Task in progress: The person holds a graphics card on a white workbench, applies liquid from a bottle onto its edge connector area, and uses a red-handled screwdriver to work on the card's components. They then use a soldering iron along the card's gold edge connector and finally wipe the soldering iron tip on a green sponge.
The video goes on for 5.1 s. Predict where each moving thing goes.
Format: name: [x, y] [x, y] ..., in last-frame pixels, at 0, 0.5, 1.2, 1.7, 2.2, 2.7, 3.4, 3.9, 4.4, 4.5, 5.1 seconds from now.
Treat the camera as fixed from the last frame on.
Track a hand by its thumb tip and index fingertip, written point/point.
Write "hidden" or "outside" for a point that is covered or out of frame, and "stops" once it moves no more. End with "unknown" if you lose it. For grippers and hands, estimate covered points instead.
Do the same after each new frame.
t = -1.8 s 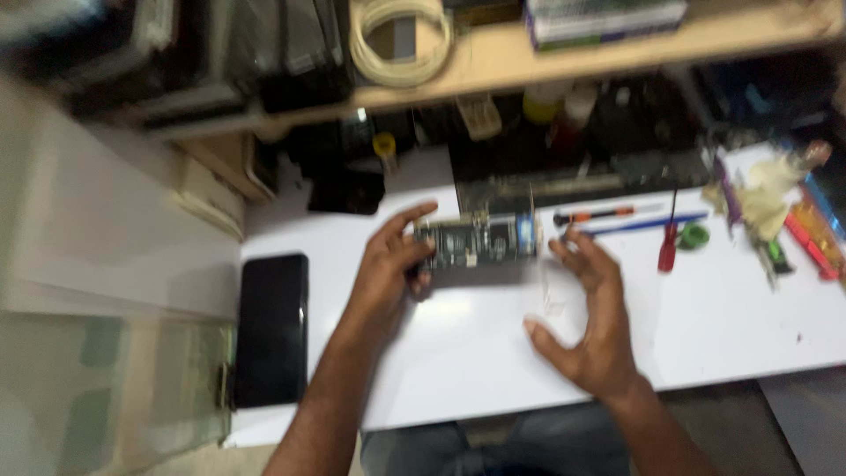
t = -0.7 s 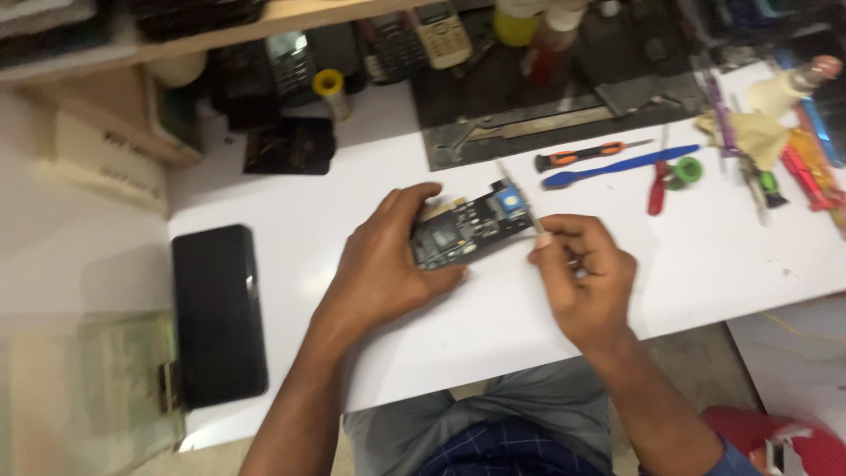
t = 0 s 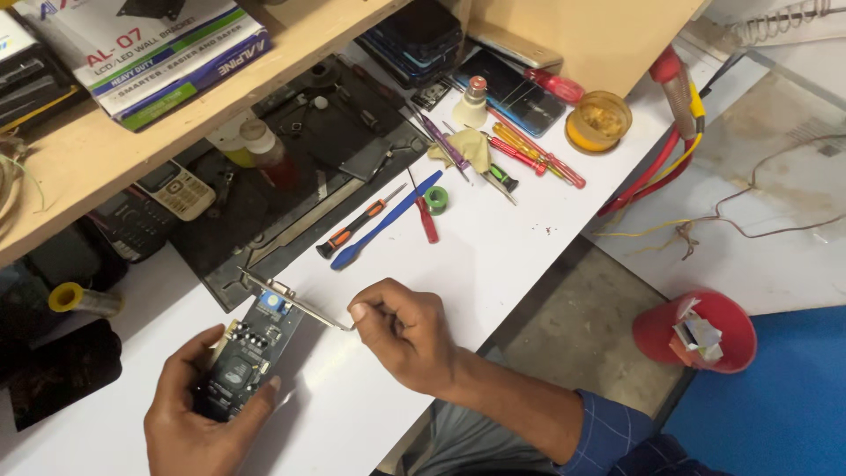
black graphics card: [246, 354] [255, 349] [281, 334] [285, 338] [302, 347] [323, 379] [298, 359] [308, 359] stops
small bottle of reddish liquid: [270, 156] [270, 156] [270, 156] [270, 156] [270, 156] [270, 156] [285, 283] [285, 286] [296, 283] stops
white bottle cap: [256, 135] [256, 135] [256, 135] [256, 135] [256, 135] [256, 135] [271, 256] [274, 265] [284, 274] [267, 294] [273, 277]
left hand: [271, 385]/[220, 336] [281, 378]/[227, 327] [295, 373]/[229, 319] [296, 375]/[236, 319] [332, 369]/[259, 343] [313, 324]/[296, 311] [288, 335]/[217, 303] [317, 289]/[283, 270] [323, 294]/[285, 260] [326, 292]/[297, 267] [324, 292]/[285, 266]
right hand: [359, 311]/[356, 313] [360, 315]/[364, 319] [362, 314]/[374, 319] [363, 309]/[380, 324] [360, 312]/[357, 303] [277, 167]/[297, 118] [277, 297]/[273, 255] [257, 280]/[312, 245] [315, 276]/[301, 250] [302, 286]/[263, 281] [287, 282]/[277, 247]

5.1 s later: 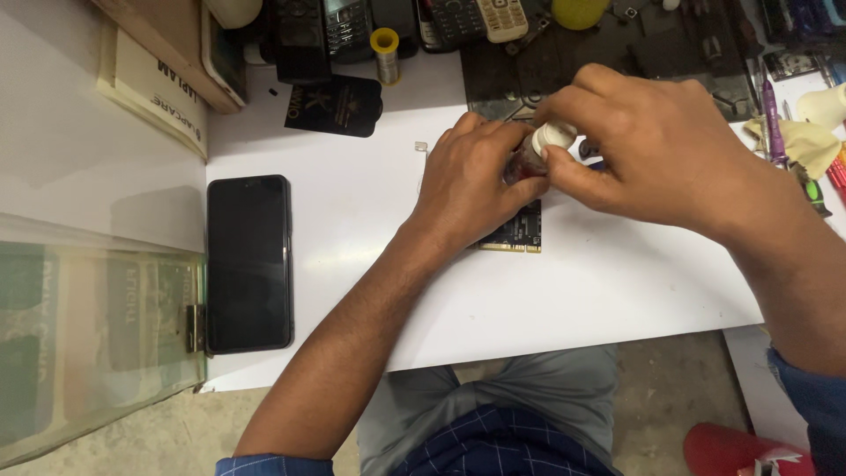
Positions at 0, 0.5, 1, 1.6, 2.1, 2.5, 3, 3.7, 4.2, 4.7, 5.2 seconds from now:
left hand: [544, 186]/[531, 140] [549, 184]/[531, 145] [545, 190]/[535, 142] [555, 193]/[532, 120] [379, 211]/[285, 151] [402, 192]/[313, 122] [529, 174]/[487, 107] [548, 174]/[525, 139] [409, 209]/[320, 135] [389, 218]/[298, 147] [543, 187]/[510, 137]
right hand: [549, 152]/[557, 115] [539, 159]/[575, 118] [582, 150]/[539, 130] [542, 169]/[549, 104] [535, 174]/[549, 106] [539, 162]/[557, 97] [529, 162]/[560, 106] [541, 150]/[550, 110] [526, 169]/[550, 110] [526, 163]/[545, 102] [528, 153]/[552, 93]

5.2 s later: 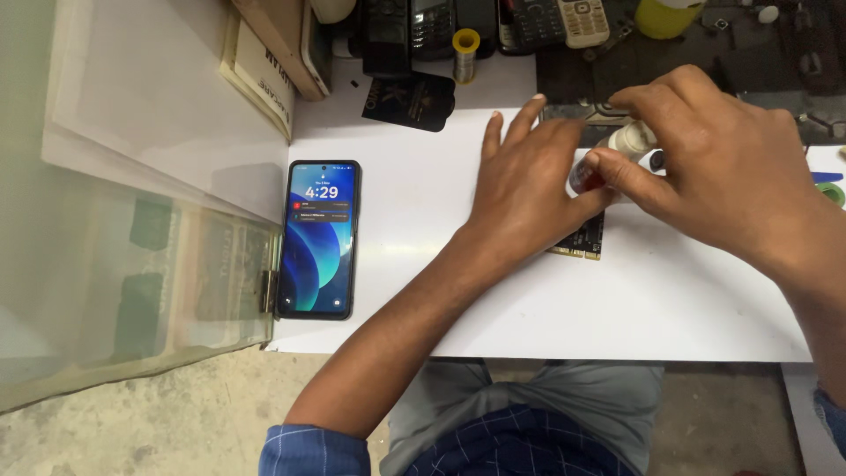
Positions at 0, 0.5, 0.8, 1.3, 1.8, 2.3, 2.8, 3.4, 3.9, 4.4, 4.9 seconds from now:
black graphics card: [582, 239] [582, 239] [582, 239] [582, 239] [582, 239] [582, 239] [574, 219] [546, 207] [538, 214] stops
small bottle of reddish liquid: [598, 164] [598, 165] [602, 161] [584, 117] [526, 79] stops
white bottle cap: [633, 139] [631, 141] [658, 129] [685, 188] [700, 202] stops
red-handled screwdriver: hidden hidden hidden [826, 174] [826, 174] [826, 174] [826, 174] [805, 193] [839, 67] [591, 5] [561, 26]
left hand: [607, 196]/[577, 143] [616, 187]/[593, 162] [609, 191]/[592, 151] [588, 148]/[564, 107] [531, 105]/[508, 86] [528, 122]/[485, 76] [521, 254]/[531, 202] [531, 233]/[520, 183] [517, 154]/[505, 127] [506, 147]/[493, 123] [504, 146]/[492, 121]
right hand: [596, 160]/[629, 101] [604, 165]/[624, 123] [643, 154]/[639, 107] [664, 197]/[689, 176] [684, 213]/[709, 203] [687, 221]/[717, 212] outside [789, 242]/[809, 248] outside [635, 8]/outside [590, 22]/[592, 4]

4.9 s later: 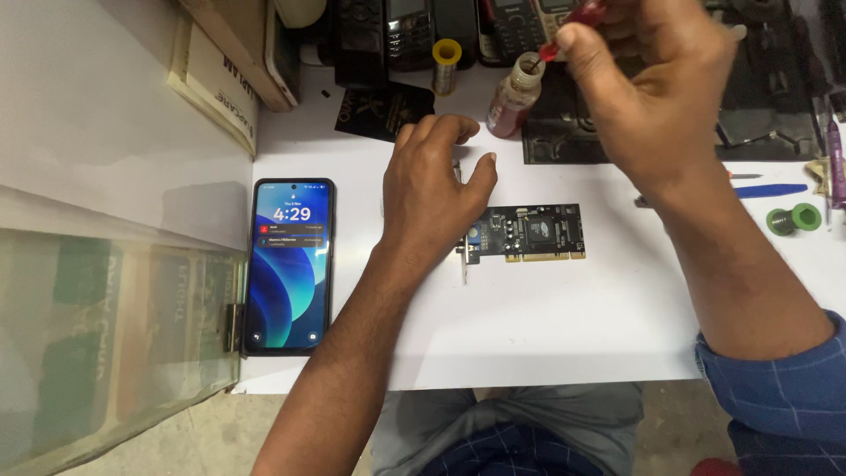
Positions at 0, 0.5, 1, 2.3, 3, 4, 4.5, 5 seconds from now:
black graphics card: [522, 233] [522, 233] [540, 231] stops
red-handled screwdriver: [558, 45] [696, 99] [629, 249] [614, 237] [697, 102] [577, 38] [622, 226] [619, 245]
left hand: [486, 160]/[473, 133] [496, 168]/[482, 150] [521, 218]/[512, 186] [517, 229]/[511, 206] [518, 236]/[512, 209] [520, 238]/[516, 211] [518, 230]/[513, 209] [517, 228]/[512, 208]
right hand: [578, 37]/[580, 19] [766, 106]/[739, 93] [696, 262]/[720, 243] [690, 259]/[696, 237] [759, 131]/[750, 106] [706, 20]/outside [713, 229]/[734, 213] [681, 251]/[710, 239]

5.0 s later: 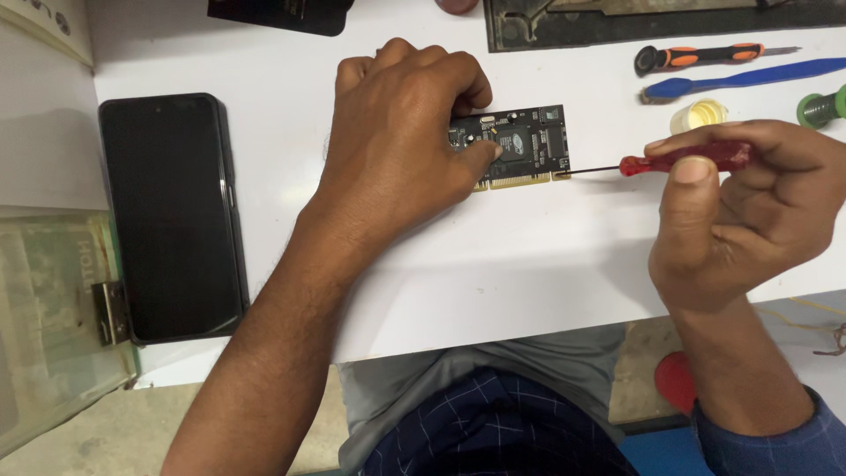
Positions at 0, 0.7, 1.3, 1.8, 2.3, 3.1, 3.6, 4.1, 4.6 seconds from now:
red-handled screwdriver: [650, 164] [648, 164] [660, 159] [681, 138] outside outside [707, 75] [641, 132] [637, 131]
left hand: [484, 146]/[476, 119] [480, 149]/[475, 119] [481, 146]/[477, 119] [472, 114]/[469, 95] [424, 99]/[428, 82] [428, 98]/[439, 78] [458, 127]/[465, 81] [462, 134]/[459, 80] [463, 135]/[457, 85]
right hand: [692, 160]/[730, 141] [696, 156]/[733, 141] [707, 152]/[744, 133] [735, 143]/[774, 121] outside outside [774, 74]/[789, 51] [668, 133]/[720, 113] [664, 129]/[717, 112]

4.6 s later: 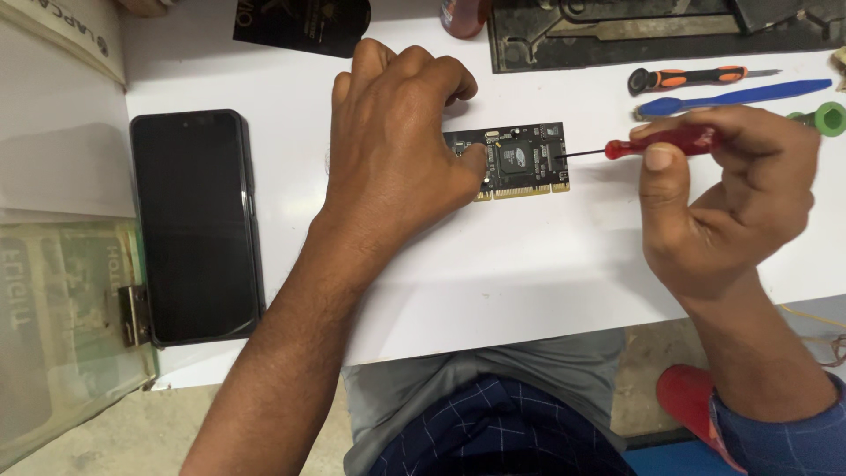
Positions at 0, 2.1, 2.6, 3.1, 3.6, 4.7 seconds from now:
red-handled screwdriver: [632, 147] hidden [634, 115] [609, 126] [626, 136] [624, 147]

